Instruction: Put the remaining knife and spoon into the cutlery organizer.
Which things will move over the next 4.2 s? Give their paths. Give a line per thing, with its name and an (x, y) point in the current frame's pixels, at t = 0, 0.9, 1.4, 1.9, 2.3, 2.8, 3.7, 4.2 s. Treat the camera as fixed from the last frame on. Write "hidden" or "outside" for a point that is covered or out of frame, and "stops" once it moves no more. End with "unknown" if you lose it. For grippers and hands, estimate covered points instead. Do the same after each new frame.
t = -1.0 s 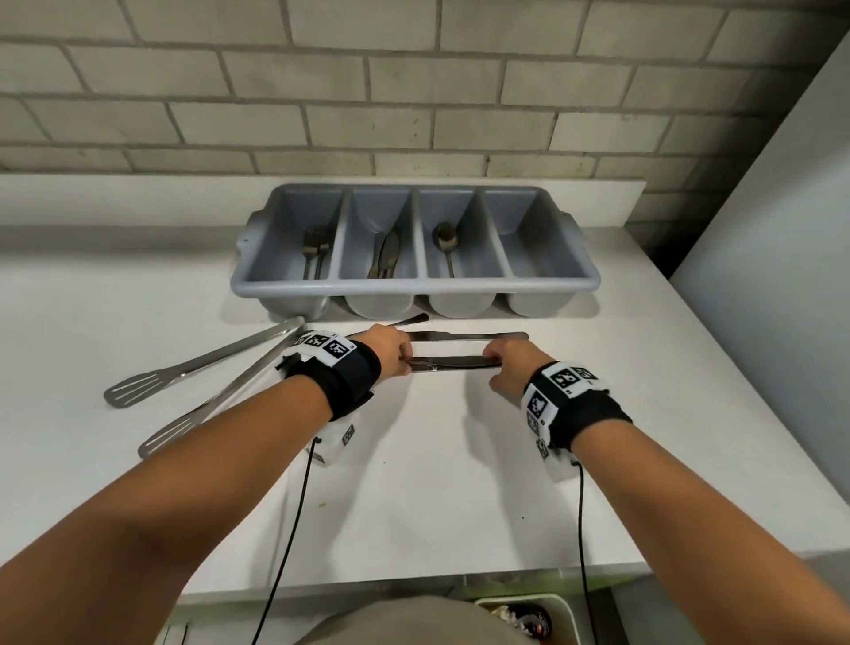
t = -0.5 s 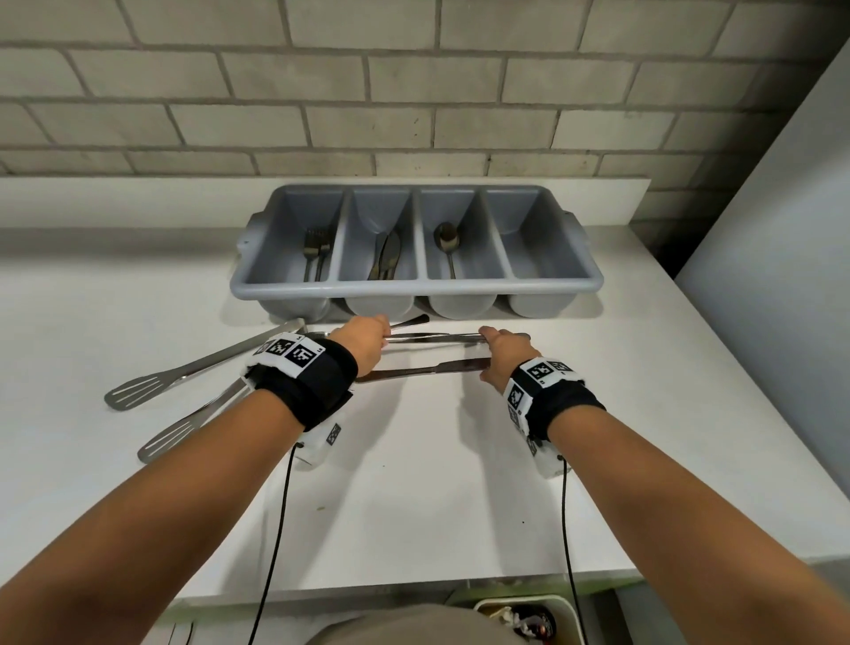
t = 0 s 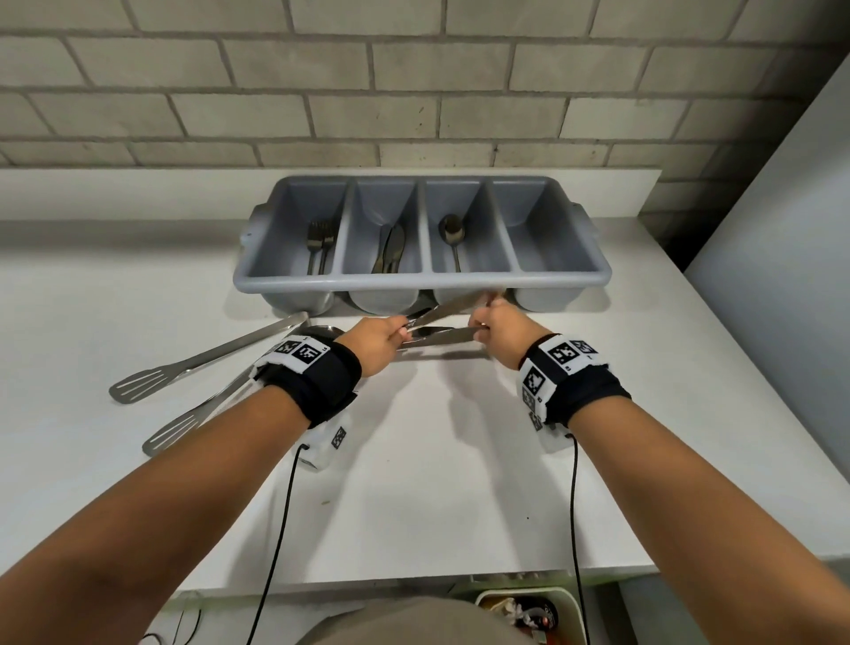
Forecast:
pair of table knives: (444, 319) hidden hidden (384, 247) stops
single steel table knife: (461, 331) (461, 331) (461, 331) (461, 331) (450, 331) (454, 334) (459, 344) (431, 241)
steel spoon: (395, 313) (395, 313) (395, 313) (395, 313) (371, 327) (362, 332) (397, 342) (341, 194)

